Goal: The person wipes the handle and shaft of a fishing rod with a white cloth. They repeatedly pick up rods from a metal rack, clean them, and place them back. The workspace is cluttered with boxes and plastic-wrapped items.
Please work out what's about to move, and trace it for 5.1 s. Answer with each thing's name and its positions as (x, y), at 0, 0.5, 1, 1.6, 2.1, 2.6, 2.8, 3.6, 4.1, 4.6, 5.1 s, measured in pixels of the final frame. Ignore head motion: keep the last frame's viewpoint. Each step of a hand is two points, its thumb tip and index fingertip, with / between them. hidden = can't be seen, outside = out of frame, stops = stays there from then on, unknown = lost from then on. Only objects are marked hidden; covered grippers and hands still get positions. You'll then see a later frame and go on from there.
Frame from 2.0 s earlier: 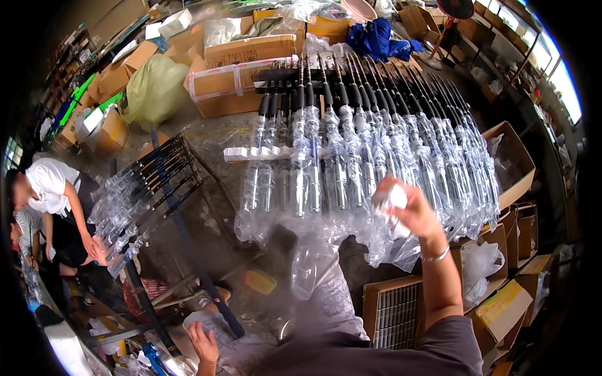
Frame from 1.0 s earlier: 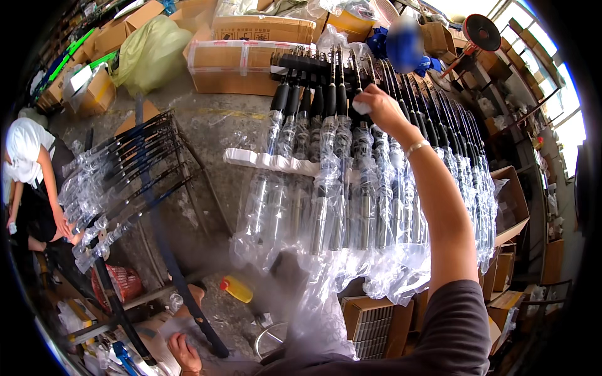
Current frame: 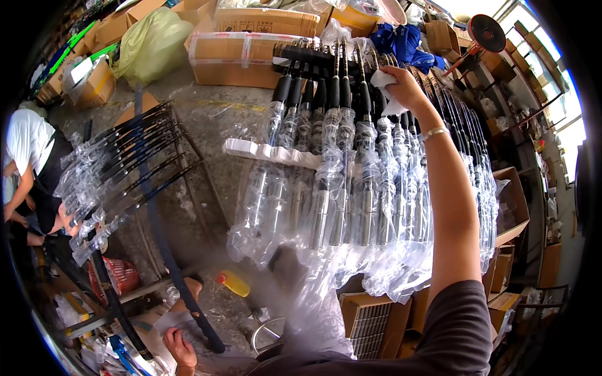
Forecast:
white cloth: (384, 85) (366, 91) (372, 114) (367, 110) (348, 87) (423, 91) (403, 93) (403, 102) (417, 134) (453, 144) (337, 328)
right hand: (384, 90)/(373, 78) (364, 93)/(364, 84) (367, 112)/(362, 100) (375, 111)/(362, 108) (357, 88)/(344, 81) (413, 92)/(410, 80) (403, 93)/(396, 84) (412, 99)/(402, 95) (415, 135)/(411, 129) (450, 141)/(450, 129) (333, 333)/(323, 327)

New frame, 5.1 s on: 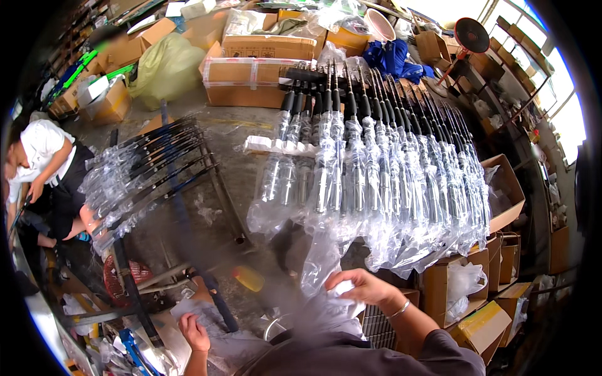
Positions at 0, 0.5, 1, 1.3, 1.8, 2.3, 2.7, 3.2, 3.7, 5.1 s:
white cloth: (342, 290) (322, 307) (302, 316) (297, 313) (291, 309) (292, 309) (288, 310) (283, 312) (209, 353) hidden
black and blue fishing rod with plastic-wrapped handle: (139, 182) (139, 182) (139, 182) (139, 182) (139, 182) (153, 175) (115, 158) (38, 181) (144, 365) (152, 371)
left hand: (199, 326)/(197, 319) (202, 323)/(200, 317) (206, 316)/(200, 310) (159, 263)/(151, 255) (138, 195)/(134, 185) (137, 192)/(135, 184) (107, 178)/(104, 172) (82, 233)/(37, 207) (198, 366)/(165, 362) (192, 375)/(173, 360)
right hand: (339, 297)/(330, 289) (318, 309)/(306, 302) (295, 308)/(287, 307) (291, 307)/(282, 306) (285, 303)/(277, 302) (287, 303)/(279, 302) (281, 303)/(273, 301) (274, 305)/(264, 303) (200, 361)/(189, 340) outside/(199, 373)

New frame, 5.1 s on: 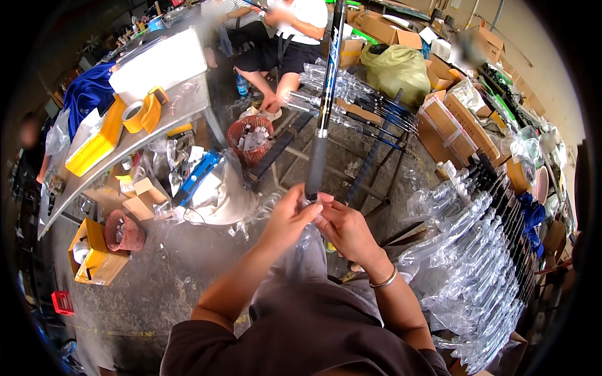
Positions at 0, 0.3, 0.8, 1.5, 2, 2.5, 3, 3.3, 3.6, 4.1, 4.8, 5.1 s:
white cloth: hidden (345, 220) (384, 176) (413, 149) (418, 137) (386, 165) (394, 160) (391, 164) (386, 171) (392, 165) (409, 156) (397, 162)
black and blue fishing rod with plastic-wrapped handle: (317, 164) (315, 163) (347, 148) (417, 156) (417, 146) (408, 137) (402, 146) (400, 162) (404, 143) (408, 141) (420, 140) (418, 138)
left hand: (319, 205)/(319, 185) (316, 209)/(315, 196) (337, 195)/(327, 186) (364, 199)/(361, 172) (367, 193)/(364, 165) (367, 195)/(360, 169) (365, 203)/(363, 180) (366, 208)/(365, 187) (369, 201)/(367, 180) (363, 201)/(365, 190) (372, 197)/(371, 172) (368, 190)/(366, 164)
right hand: (316, 221)/(315, 213) (335, 231)/(338, 212) (382, 181)/(387, 165) (413, 158)/(416, 138) (416, 149)/(420, 130) (386, 180)/(382, 164) (393, 167)/(393, 155) (410, 157)/(414, 145) (387, 183)/(384, 171) (387, 177)/(391, 165) (406, 166)/(413, 151) (394, 178)/(398, 163)

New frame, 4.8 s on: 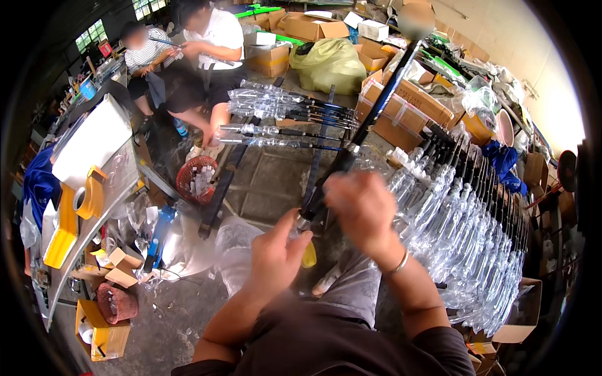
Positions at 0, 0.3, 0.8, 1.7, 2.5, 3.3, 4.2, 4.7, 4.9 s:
white cloth: (333, 185) (321, 196) (324, 181) (324, 205) (376, 165) (350, 199) (336, 162) (357, 201) (352, 199)
black and blue fishing rod with plastic-wrapped handle: (334, 174) (330, 175) (330, 171) (331, 179) (321, 183) (323, 196) (310, 182) (305, 168) (297, 167)
left hand: (309, 234)/(300, 209) (303, 227)/(292, 203) (297, 225)/(286, 201) (293, 231)/(311, 240) (281, 223)/(305, 256) (290, 232)/(306, 252) (299, 220)/(299, 226) (288, 213)/(294, 224) (282, 209)/(288, 221)
right hand: (333, 196)/(334, 182) (324, 212)/(320, 199) (325, 193)/(326, 181) (318, 217)/(318, 206) (369, 154)/(377, 140) (349, 174)/(325, 167) (346, 165)/(336, 145) (346, 212)/(346, 183) (343, 201)/(343, 185)

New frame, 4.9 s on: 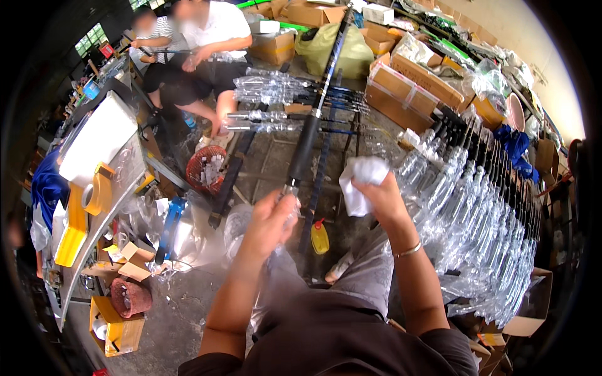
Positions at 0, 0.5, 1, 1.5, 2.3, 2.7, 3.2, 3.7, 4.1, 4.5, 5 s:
white cloth: (361, 181) (348, 177) (348, 185) (359, 187) (357, 211) (336, 212) (372, 197) (358, 196) (343, 197) (348, 198) (348, 211)
black and blue fishing rod with plastic-wrapped handle: (303, 149) (300, 153) (301, 156) (309, 162) (309, 167) (319, 167) (318, 164) (313, 161) (321, 139) (319, 137) (316, 134)
left hand: (288, 194)/(296, 206) (287, 198)/(294, 210) (286, 200)/(294, 212) (295, 205)/(301, 214) (297, 207)/(300, 219) (306, 208)/(313, 212) (305, 208)/(311, 209) (303, 205)/(309, 205) (330, 205)/(321, 196) (325, 201)/(320, 196) (321, 192)/(316, 193)
right hand: (353, 184)/(352, 168) (354, 180)/(347, 167) (358, 166)/(353, 147) (370, 182)/(356, 175) (386, 193)/(358, 190) (328, 219)/(324, 204) (366, 187)/(364, 185) (361, 184)/(351, 169) (350, 180)/(353, 156) (349, 170)/(349, 178) (367, 203)/(343, 196)

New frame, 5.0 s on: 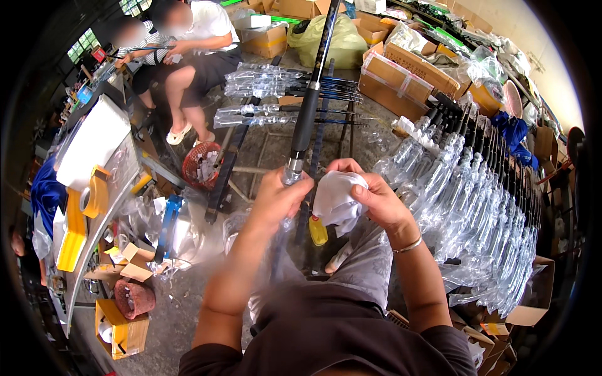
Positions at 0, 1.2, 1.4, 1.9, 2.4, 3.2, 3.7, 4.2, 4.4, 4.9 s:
white cloth: (338, 199) (340, 147) (322, 181) (323, 176) (329, 170) (322, 185) (336, 167) (346, 158) (344, 157) (326, 185)
black and blue fishing rod with plastic-wrapped handle: (304, 123) (320, 159) (332, 150) (333, 147) (326, 154) (319, 157) (321, 161) (322, 168) (320, 167) (318, 156)
left hand: (311, 181)/(307, 183) (299, 205)/(289, 182) (300, 208)/(290, 185) (305, 208)/(293, 185) (298, 209)/(304, 198) (285, 207)/(316, 217) (283, 207)/(318, 220) (289, 206)/(321, 220) (289, 205)/(320, 218) (286, 205)/(311, 212)
right hand: (357, 191)/(333, 185) (348, 167)/(340, 149) (337, 193)/(322, 176) (341, 191)/(326, 172) (343, 187)/(326, 171) (330, 197)/(314, 182) (337, 186)/(324, 161) (340, 178)/(333, 157) (341, 177)/(339, 159) (332, 196)/(325, 184)

